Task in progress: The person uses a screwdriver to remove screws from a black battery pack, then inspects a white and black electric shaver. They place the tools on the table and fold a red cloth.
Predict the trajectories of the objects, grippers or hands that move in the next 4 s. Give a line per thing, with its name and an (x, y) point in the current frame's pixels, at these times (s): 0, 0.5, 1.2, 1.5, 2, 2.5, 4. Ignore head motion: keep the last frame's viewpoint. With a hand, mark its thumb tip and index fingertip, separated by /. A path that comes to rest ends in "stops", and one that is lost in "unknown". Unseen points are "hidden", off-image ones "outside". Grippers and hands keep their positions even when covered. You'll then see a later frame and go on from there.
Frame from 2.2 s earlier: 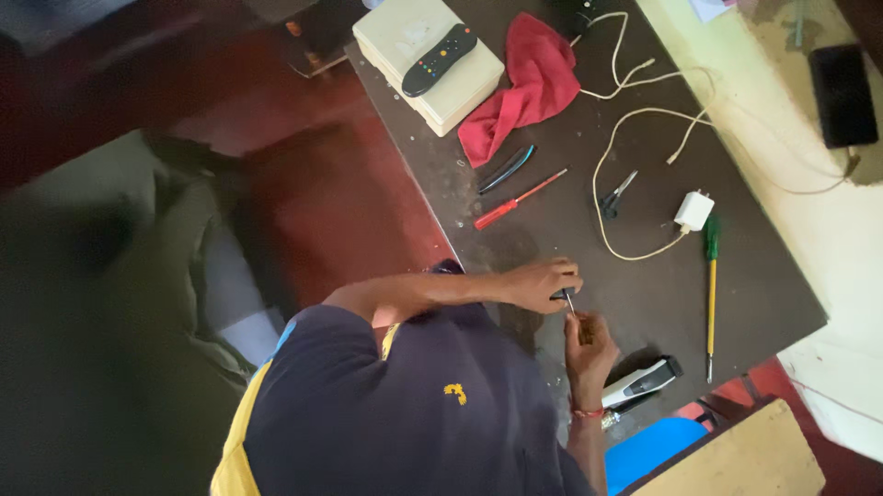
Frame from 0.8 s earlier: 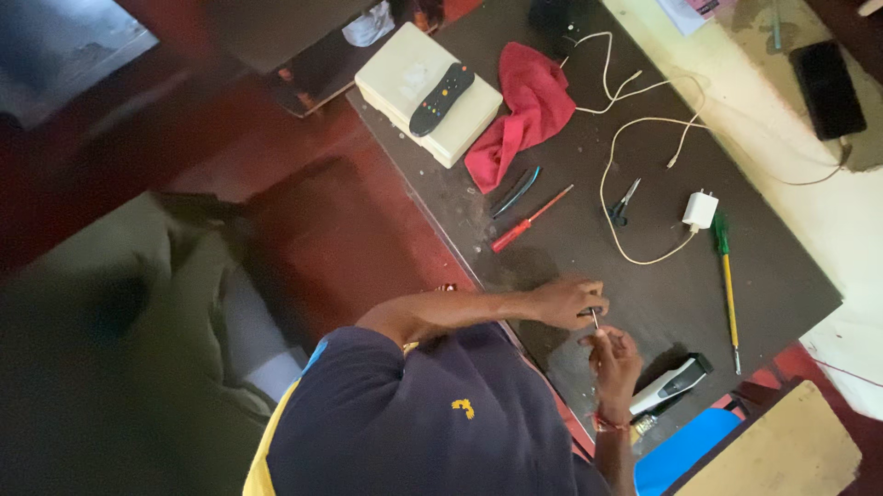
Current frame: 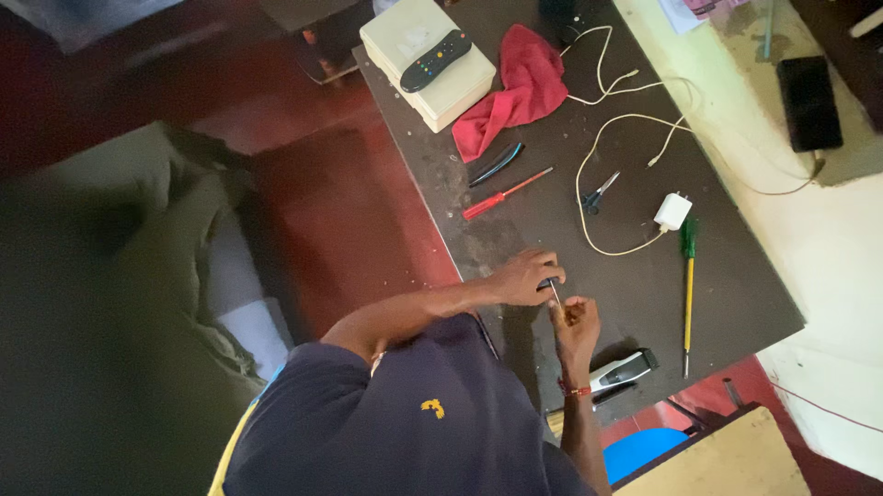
small yellow-handled screwdriver: (561, 306) (558, 314) (555, 318) (557, 324) stops
left hand: (549, 292)/(558, 282) (544, 300)/(556, 289) (544, 306)/(557, 300) (547, 311)/(551, 307) (544, 312)/(551, 307) (542, 310)/(547, 307) (548, 295)/(553, 292)
right hand: (552, 301)/(564, 303) (556, 311)/(558, 308) (560, 312)/(552, 312) (563, 315)/(558, 318) (551, 321)/(555, 320) (555, 317)/(552, 317) (548, 325)/(556, 321)

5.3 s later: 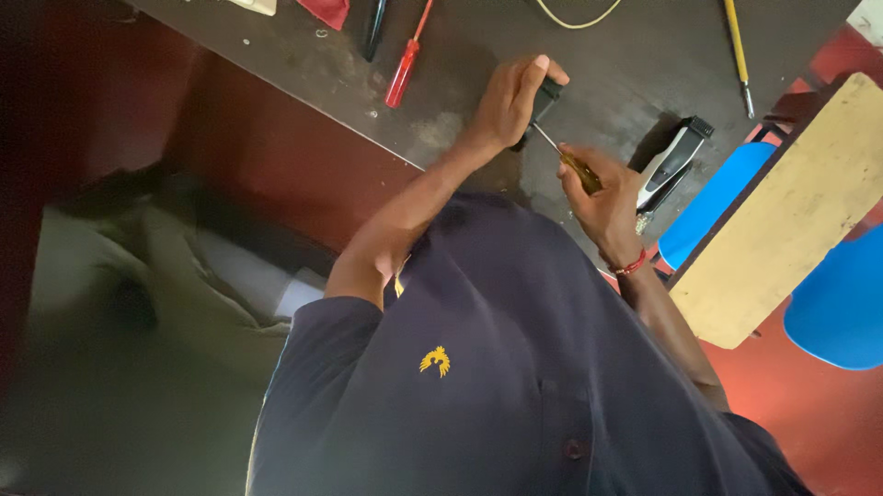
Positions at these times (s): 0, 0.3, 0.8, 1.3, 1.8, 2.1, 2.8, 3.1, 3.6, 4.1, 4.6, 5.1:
black battery pack: (539, 103) (527, 117) hidden hidden hidden hidden hidden (534, 81) (525, 85) (528, 83) stops
small yellow-handled screwdriver: (567, 158) (556, 159) (553, 134) (555, 133) (557, 134) (556, 132) (550, 138) (575, 134) (598, 102) (592, 104) (597, 104) (599, 101)
left hand: (538, 63)/(556, 83) (548, 87)/(553, 95) (554, 72)/(537, 83) (553, 78)/(541, 84) (551, 82)/(543, 84) (549, 83)/(547, 84) (553, 85)/(552, 84) (549, 80)/(550, 73) (550, 113)/(519, 55) (551, 108)/(520, 56) stops
right hand: (564, 169)/(565, 151) (555, 171)/(555, 163) (550, 147)/(552, 131) (554, 141)/(553, 127) (552, 134)/(549, 130) (550, 130)/(540, 139) (556, 127)/(542, 146) (579, 139)/(570, 146) (590, 122)/(598, 109) (582, 120)/(593, 106) (584, 110)/(599, 108) (587, 102)/(602, 107)

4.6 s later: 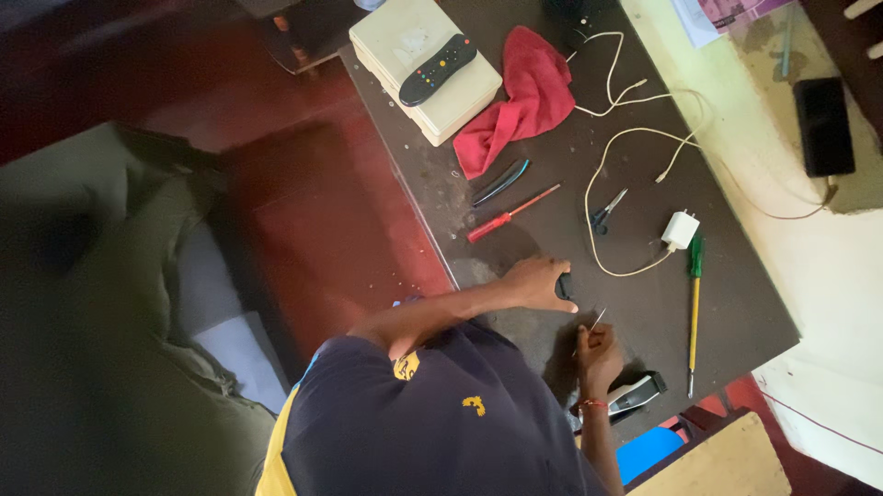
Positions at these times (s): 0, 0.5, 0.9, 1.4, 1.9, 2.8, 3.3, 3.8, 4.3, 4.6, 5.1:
black battery pack: (561, 287) (562, 285) (562, 288) (568, 305) (568, 320) (552, 317) stops
small yellow-handled screwdriver: (590, 331) (594, 329) (594, 328) (597, 326) (599, 321) (585, 305) stops
left hand: (571, 311)/(564, 269) (572, 310)/(565, 268) (571, 312)/(566, 271) (573, 328)/(574, 284) (564, 340)/(584, 296) (539, 343)/(571, 314) (540, 340)/(573, 313) (536, 345)/(572, 319) (530, 339)/(553, 282) (530, 339)/(553, 280) (531, 340)/(563, 284)
right hand: (581, 329)/(591, 334) (586, 325)/(594, 335) (586, 323)/(594, 333) (588, 320)/(598, 330) (592, 315)/(600, 325) (577, 302)/(588, 307) (578, 297)/(591, 301) (578, 297)/(591, 301) (577, 298)/(590, 303) stops

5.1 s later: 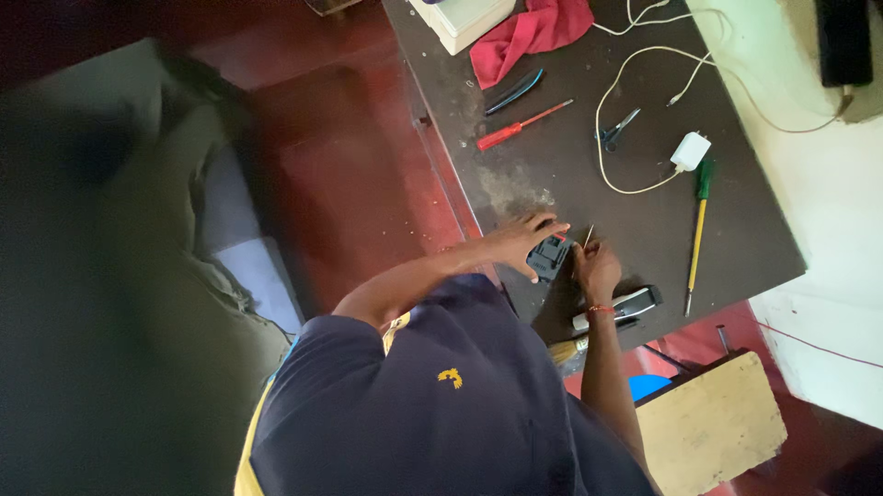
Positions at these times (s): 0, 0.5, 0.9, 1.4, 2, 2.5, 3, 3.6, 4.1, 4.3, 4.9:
black battery pack: (549, 255) (547, 253) (548, 252) (547, 245) (541, 253) (543, 250) (546, 256) (554, 264) (552, 271) (554, 271) (540, 215)
left hand: (530, 281)/(566, 225) (529, 280)/(563, 226) (530, 280)/(563, 225) (534, 276)/(558, 216) (532, 282)/(553, 220) (537, 282)/(551, 218) (541, 288)/(555, 224) (531, 293)/(566, 232) (529, 304)/(560, 242) (533, 301)/(561, 241) (521, 216)/(530, 198)

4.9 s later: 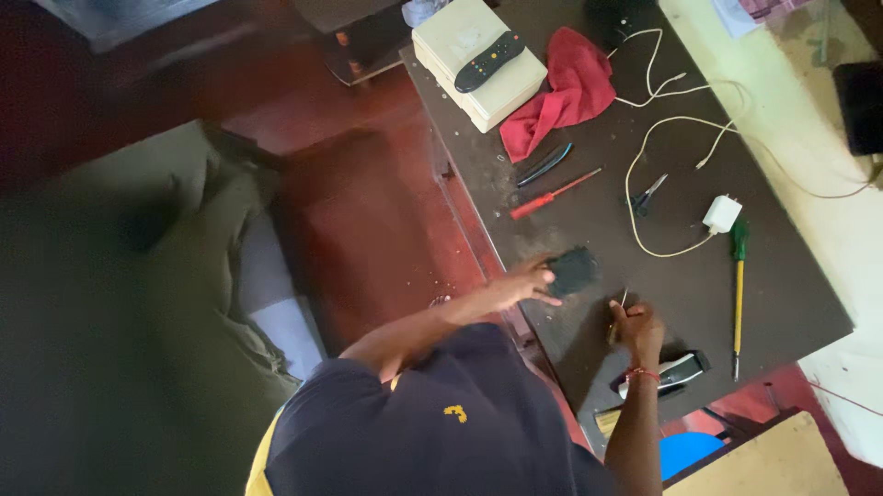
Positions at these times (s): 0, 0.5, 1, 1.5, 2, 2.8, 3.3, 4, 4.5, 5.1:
black battery pack: (568, 271) (557, 282) (551, 314) (577, 310) (538, 309) (534, 308) (530, 301) (540, 297) (539, 298) (519, 295)
left hand: (550, 273)/(558, 254) (517, 257)/(564, 281) (515, 277)/(561, 319) (541, 281)/(554, 296) (522, 264)/(552, 282) (522, 264)/(548, 285) (513, 257)/(543, 276) (541, 266)/(547, 277) (546, 272)/(542, 278) (527, 275)/(533, 266)
right hand: (613, 301)/(628, 315) (598, 313)/(615, 282) (562, 322)/(567, 285) (579, 314)/(602, 293) (561, 322)/(584, 291) (546, 321)/(564, 296) (541, 320)/(566, 289) (536, 315)/(559, 295) (532, 314)/(554, 295) (508, 321)/(548, 287)

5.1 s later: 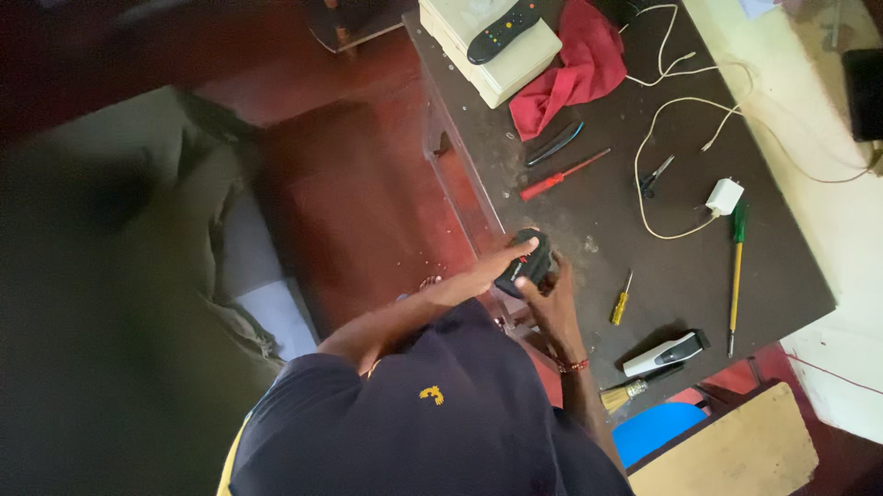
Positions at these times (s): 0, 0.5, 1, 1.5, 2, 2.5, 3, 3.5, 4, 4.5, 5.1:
black battery pack: (524, 263) (499, 268) (481, 272) (491, 265) (542, 256) (596, 258) (590, 264) (606, 264) (630, 284) (632, 285) (657, 224)
left hand: (533, 243)/(537, 236) (516, 246)/(521, 262) (496, 251)/(505, 253) (503, 237)/(513, 256) (538, 246)/(543, 249) (589, 248)/(595, 253) (589, 246)/(592, 257) (604, 260)/(603, 239) (587, 252)/(586, 256) (595, 244)/(594, 249) (597, 178)/(593, 186)
right hand: (516, 288)/(554, 256) (472, 301)/(530, 238) (452, 297)/(504, 245) (469, 292)/(515, 231) (516, 279)/(569, 229) (572, 278)/(627, 233) (602, 283)/(657, 245) (629, 271)/(619, 258) (660, 291)/(623, 279) (651, 301)/(634, 285) (631, 229)/(691, 219)

